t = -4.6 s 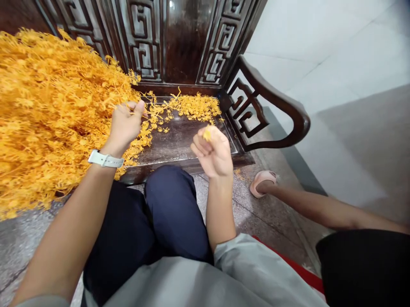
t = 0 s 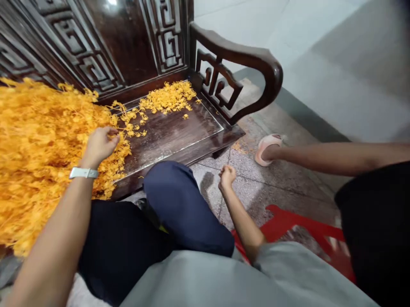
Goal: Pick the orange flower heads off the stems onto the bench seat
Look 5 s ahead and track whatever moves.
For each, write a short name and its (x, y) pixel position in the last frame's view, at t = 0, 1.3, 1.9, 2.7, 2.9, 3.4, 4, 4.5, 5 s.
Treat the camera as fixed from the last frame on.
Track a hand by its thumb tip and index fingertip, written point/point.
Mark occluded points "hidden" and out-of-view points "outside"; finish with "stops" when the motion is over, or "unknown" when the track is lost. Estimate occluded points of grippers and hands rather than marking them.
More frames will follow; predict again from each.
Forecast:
branched orange flower stem: (128, 117) (128, 117) (128, 117) (128, 117) (128, 117) (118, 104) (110, 81) (118, 58) (112, 87)
left hand: (124, 137)/(119, 135) (110, 147)/(104, 147) (117, 144)/(119, 138) (117, 144)/(119, 142) (117, 145)/(120, 142) (117, 146)/(120, 142) (115, 144)/(113, 136) (113, 145)/(111, 137) (117, 124)/(110, 113)
right hand: (222, 156)/(223, 156) (147, 119)/(149, 113) (144, 119)/(145, 108) (144, 120)/(140, 119) (143, 122)/(142, 125) (120, 97)/(119, 99) (98, 51)/(121, 63) (105, 27)/(139, 32) (89, 56)/(119, 78)

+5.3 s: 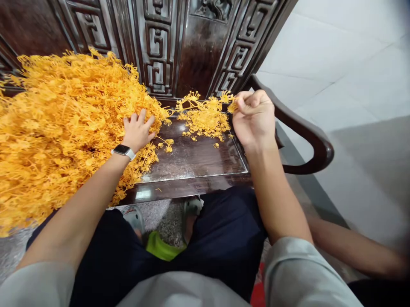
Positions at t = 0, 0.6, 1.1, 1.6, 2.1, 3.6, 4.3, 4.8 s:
branched orange flower stem: (204, 107) (201, 105) (211, 103) (206, 109) (194, 154) (218, 195) (179, 176) (175, 185)
left hand: (156, 132)/(155, 118) (161, 136)/(169, 124) (161, 137)/(164, 115) (158, 142)/(157, 120) (159, 142)/(157, 125) (160, 139)/(160, 127) (195, 155)/(191, 161) (192, 162)/(191, 163)
right hand: (245, 94)/(232, 106) (225, 90)/(242, 105) (257, 90)/(281, 97) (248, 100)/(266, 106) (211, 140)/(218, 137) (216, 164)/(222, 161) (197, 148)/(203, 144) (195, 150)/(192, 147)

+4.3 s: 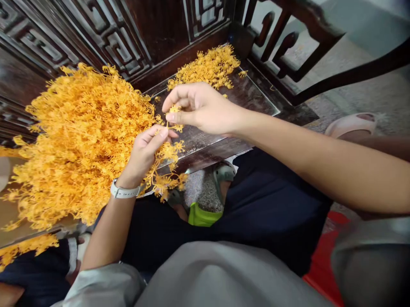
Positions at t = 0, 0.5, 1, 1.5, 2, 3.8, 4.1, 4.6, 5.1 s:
branched orange flower stem: (167, 158) (164, 168) (168, 171) (181, 192) (167, 174) hidden (154, 173) (158, 166) (155, 161)
orange flower head: hidden (174, 137) (177, 137) (189, 106) (194, 94) hidden hidden hidden hidden
left hand: (168, 130)/(173, 137) (168, 139)/(173, 140) (172, 151)/(172, 162) (182, 182)/(177, 193) (171, 153)/(173, 160) unknown
right hand: (162, 122)/(169, 113) (161, 125)/(164, 122) (176, 132)/(173, 140) (186, 105)/(187, 108) (193, 106)/(191, 100) (188, 112)/(189, 108) (196, 74)/(195, 73) (154, 146)/(156, 138) (154, 131)/(166, 126)

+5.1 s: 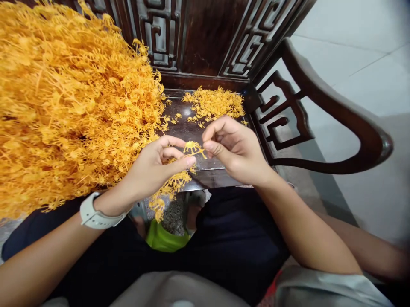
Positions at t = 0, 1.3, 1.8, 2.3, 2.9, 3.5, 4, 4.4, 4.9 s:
branched orange flower stem: (174, 177) (185, 202) (172, 192) (173, 179) (175, 173) (174, 173) (179, 178) (171, 190) (189, 177)
orange flower head: (193, 148) (205, 182) (235, 112) hidden hidden hidden hidden hidden hidden
orange flower head: hidden hidden hidden hidden hidden (184, 145) (193, 155) (215, 152) hidden
left hand: (197, 160)/(187, 150) (201, 190)/(187, 202) (190, 156)/(188, 160) (180, 140)/(183, 140) (171, 137)/(177, 139) (170, 137)/(175, 138) (196, 161)/(188, 156) (196, 163)/(189, 169) (193, 151)/(190, 145)
right hand: (200, 147)/(207, 145) (213, 186)/(209, 172) (242, 109)/(237, 105) (226, 118)/(227, 108) (189, 152)/(185, 142) (186, 134)/(183, 141) (193, 152)/(196, 158) (217, 141)/(217, 143) (198, 146)/(199, 144)

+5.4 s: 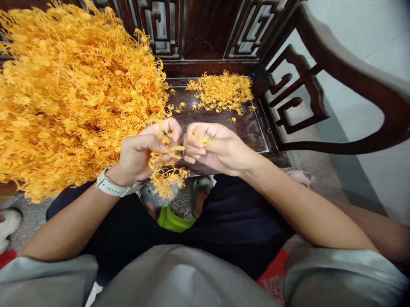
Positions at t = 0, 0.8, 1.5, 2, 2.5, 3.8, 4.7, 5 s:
branched orange flower stem: (167, 164) (186, 147) (159, 146) (172, 138) (173, 143) (179, 119) (197, 152) (197, 144)
left hand: (173, 146)/(172, 140) (189, 120)/(186, 113) (157, 97)/(156, 101) (186, 117)/(182, 117) (179, 114)/(171, 123) (119, 69)/(134, 87) (201, 141)/(199, 149) (201, 140)/(185, 156)
right hand: (192, 136)/(201, 149) (187, 130)/(193, 124) (268, 111)/(271, 116) (200, 134)/(210, 137) (192, 139)/(200, 142) (224, 132)/(233, 135) (212, 109)/(211, 110) (204, 109)/(213, 110)

